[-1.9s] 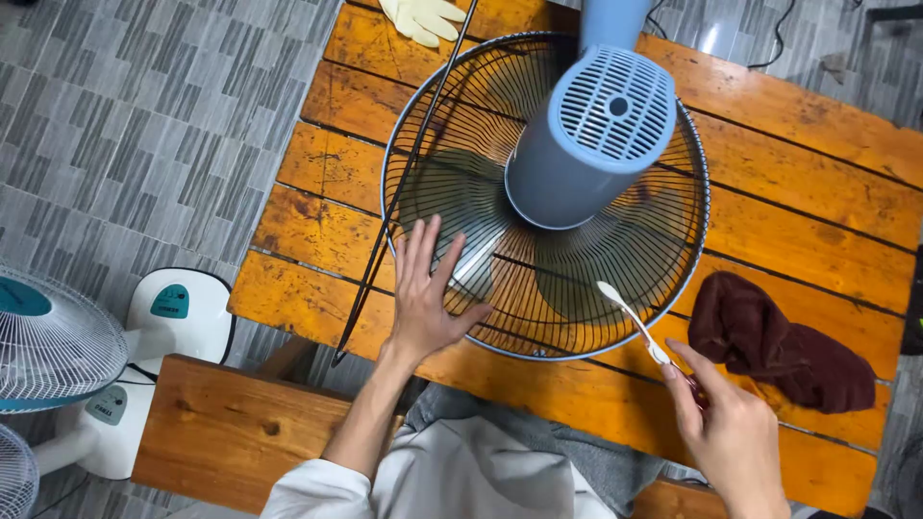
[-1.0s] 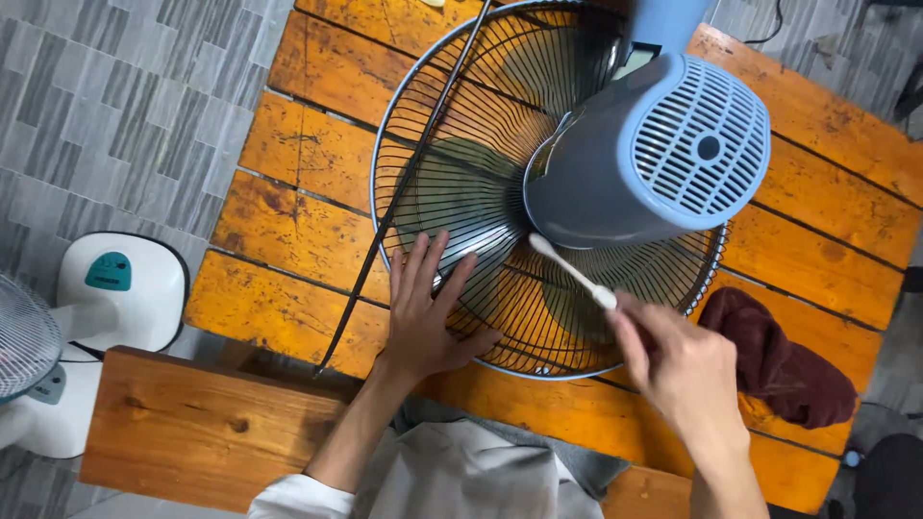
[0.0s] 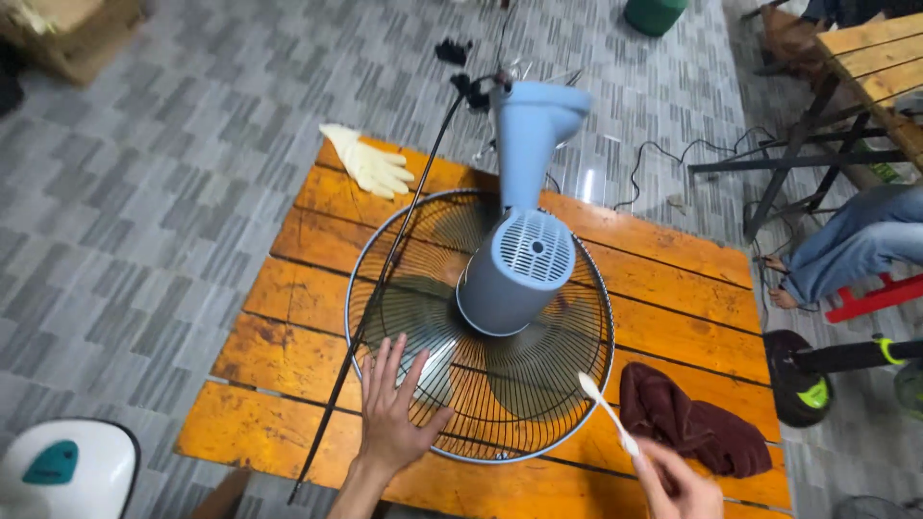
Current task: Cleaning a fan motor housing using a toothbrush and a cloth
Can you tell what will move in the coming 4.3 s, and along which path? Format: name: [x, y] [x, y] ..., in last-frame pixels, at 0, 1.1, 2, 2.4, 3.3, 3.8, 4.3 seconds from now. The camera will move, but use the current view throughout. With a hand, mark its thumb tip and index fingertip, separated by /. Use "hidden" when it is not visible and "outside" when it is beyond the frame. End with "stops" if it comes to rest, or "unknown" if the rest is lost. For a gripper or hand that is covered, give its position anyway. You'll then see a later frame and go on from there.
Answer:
white and pink toothbrush: [616, 422] [589, 268] [562, 263] [548, 249] [566, 239] [596, 246] [600, 254]
left hand: [451, 408]/[425, 351] [454, 408]/[431, 355] [474, 447]/[451, 374] [473, 441]/[451, 370] [474, 427]/[449, 369] [477, 424]/[450, 368] [475, 418]/[454, 371]
right hand: [636, 458]/[637, 443] [606, 288]/[603, 283] [606, 293]/[597, 263] [598, 263]/[600, 239] [610, 234]/[596, 217] [640, 237]/[628, 218] [647, 244]/[626, 222]

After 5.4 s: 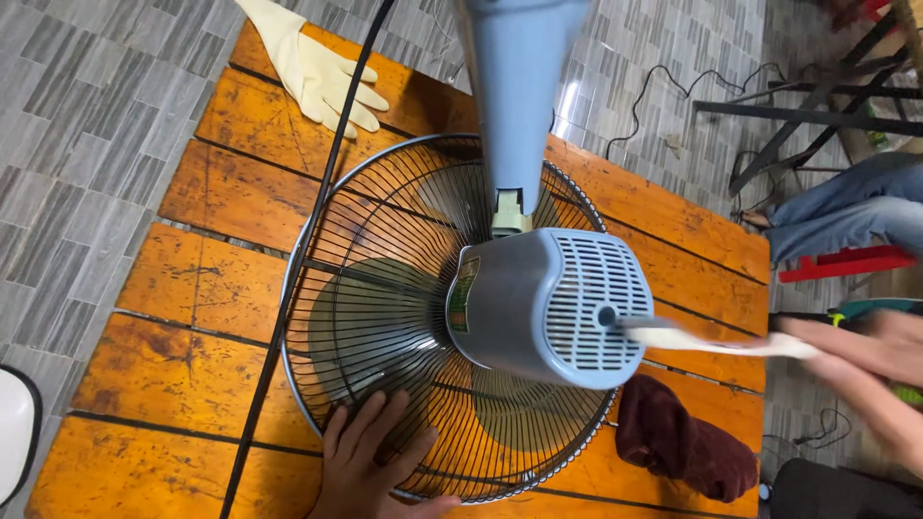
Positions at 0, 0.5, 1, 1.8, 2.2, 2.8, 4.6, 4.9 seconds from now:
white and pink toothbrush: [721, 345] [698, 470] outside outside outside outside hidden [663, 396]
dark maroon cloth: [682, 443] [682, 443] [682, 443] [696, 484] [704, 489] [689, 493] [638, 481] [638, 481]
left hand: [461, 499]/[433, 433] [472, 510]/[450, 449] [655, 481]/[663, 461] [661, 507]/outside [666, 509]/[644, 495] outside/[661, 489] outside/[632, 491] [660, 428]/[582, 275]
right hand: [859, 370]/[826, 340] [742, 511]/outside outside outside outside outside unknown

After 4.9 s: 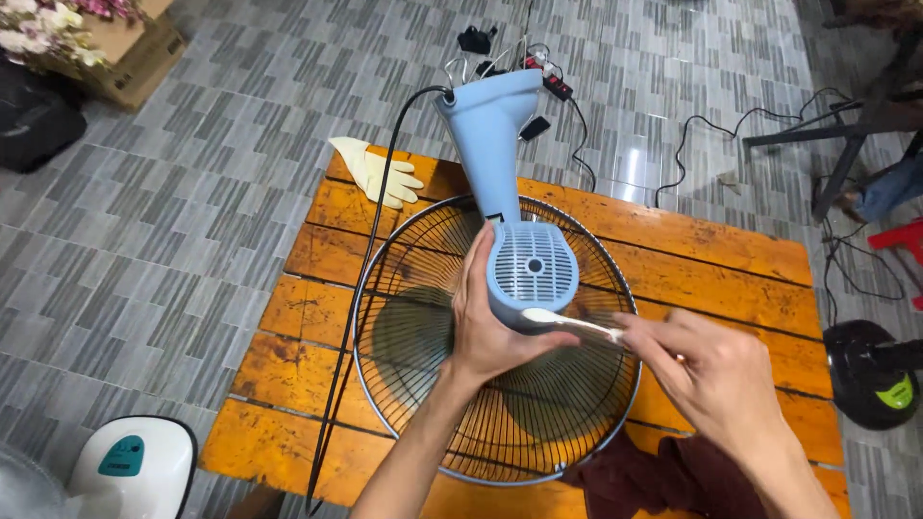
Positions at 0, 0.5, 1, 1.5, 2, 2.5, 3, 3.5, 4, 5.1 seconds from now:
white and pink toothbrush: [584, 326] [588, 306] [603, 310] [615, 307] [612, 300] [592, 303] [592, 309] [606, 305] [595, 303] [591, 294]
left hand: [571, 338]/[484, 234] [562, 309]/[489, 238] [560, 306]/[489, 240] [555, 303]/[482, 242] [550, 309]/[478, 247] stops
right hand: [634, 344]/[622, 320] [633, 305]/[631, 291] [645, 294]/[645, 284] [648, 292]/[646, 275] [640, 306]/[638, 288] [624, 300]/[624, 289] [636, 309]/[633, 293] [640, 306]/[641, 300] [626, 298]/[624, 289] [621, 294]/[627, 283]

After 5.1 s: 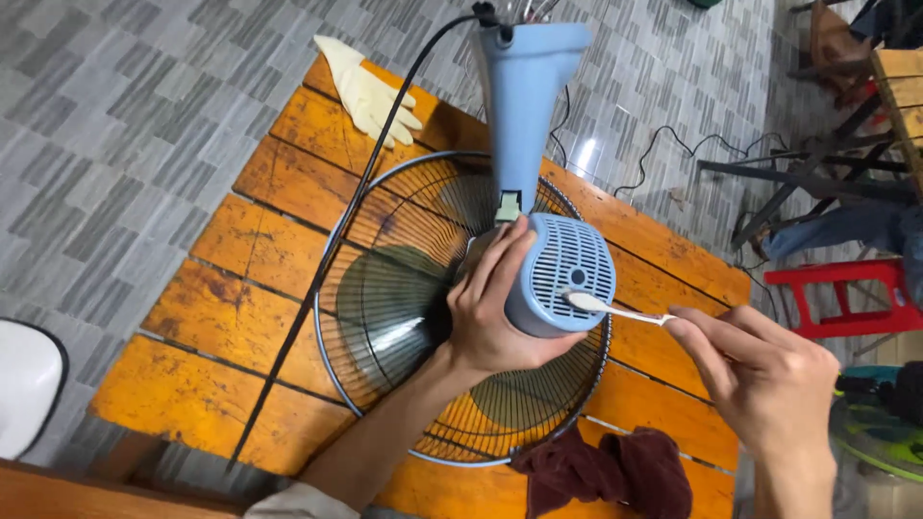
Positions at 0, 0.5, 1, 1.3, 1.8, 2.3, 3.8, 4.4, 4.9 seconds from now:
white and pink toothbrush: [626, 313] [629, 303] [625, 296] [626, 303] [622, 305] [584, 288] [647, 296] [614, 281] [609, 286]
right hand: [662, 322]/[669, 311] [668, 310]/[671, 299] [663, 310]/[669, 296] [664, 311]/[671, 302] [673, 308]/[678, 302] [642, 302]/[653, 303] [681, 315]/[694, 322] [647, 290]/[664, 281] [640, 297]/[653, 276]

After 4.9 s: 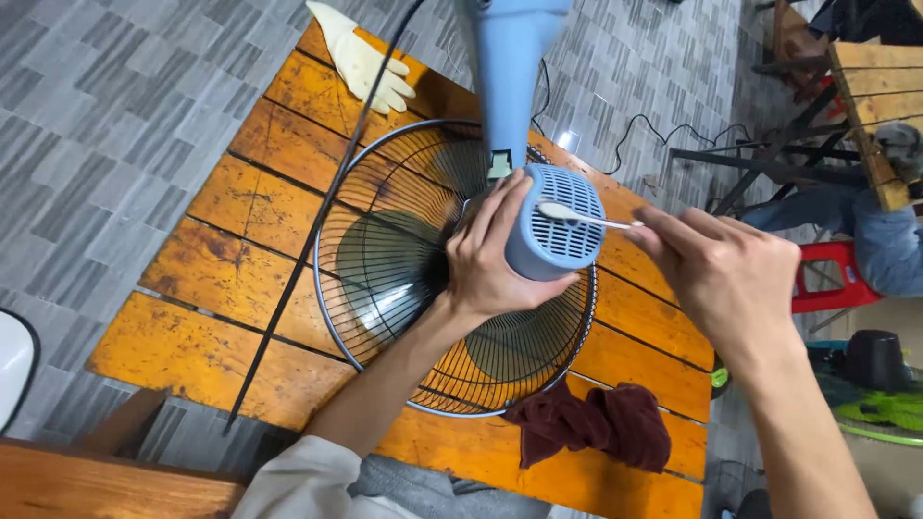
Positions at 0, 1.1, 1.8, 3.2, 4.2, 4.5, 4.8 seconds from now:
white and pink toothbrush: [596, 221] [568, 218] [629, 223] [639, 254] [588, 202] [576, 184] [565, 170]
left hand: [575, 271]/[523, 180] [574, 270]/[525, 179] [573, 268]/[525, 178] [573, 270]/[526, 177] [578, 256]/[530, 173] [579, 255]/[531, 174] [586, 253]/[532, 173]
right hand: [624, 228]/[635, 210] [614, 245]/[623, 223] [664, 231]/[668, 213] [681, 280]/[671, 244] [638, 234]/[612, 191] [629, 222]/[600, 187] [625, 196]/[587, 176]

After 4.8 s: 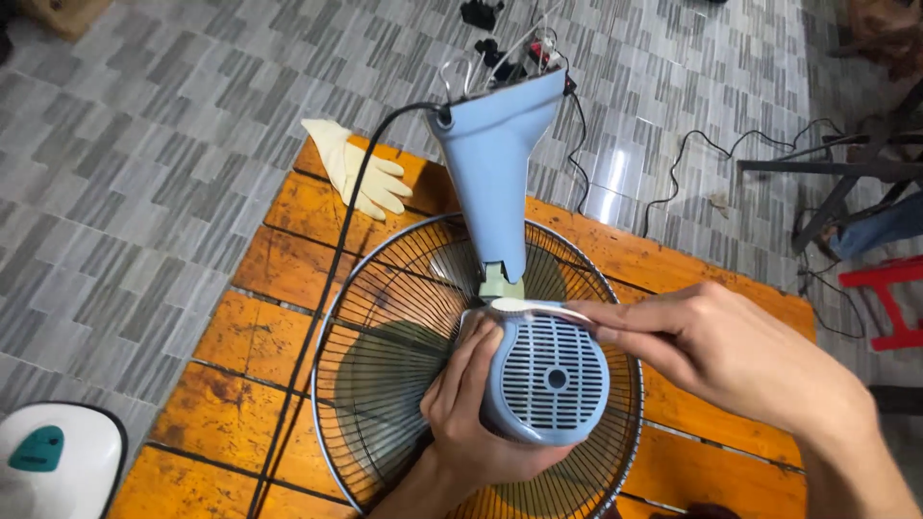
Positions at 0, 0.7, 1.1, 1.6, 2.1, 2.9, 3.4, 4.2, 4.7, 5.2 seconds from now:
white and pink toothbrush: [548, 310] [609, 307] [617, 297] [549, 299] [555, 383] [659, 341] [685, 459] outside outside outside
dark maroon cloth: [710, 512] [710, 512] [710, 512] [710, 512] [710, 512] [710, 512] [710, 512] outside outside outside
left hand: [584, 419]/[497, 330] [589, 422]/[503, 330] [587, 420]/[501, 331] [583, 413]/[502, 329] [585, 422]/[493, 328] [593, 427]/[499, 329] [604, 430]/[510, 327] outside outside outside
right hand: [625, 345]/[578, 311] [658, 340]/[611, 310] [677, 330]/[646, 299] [618, 342]/[576, 297] [662, 450]/[605, 369] [714, 408]/[688, 361] [730, 500]/outside outside outside outside

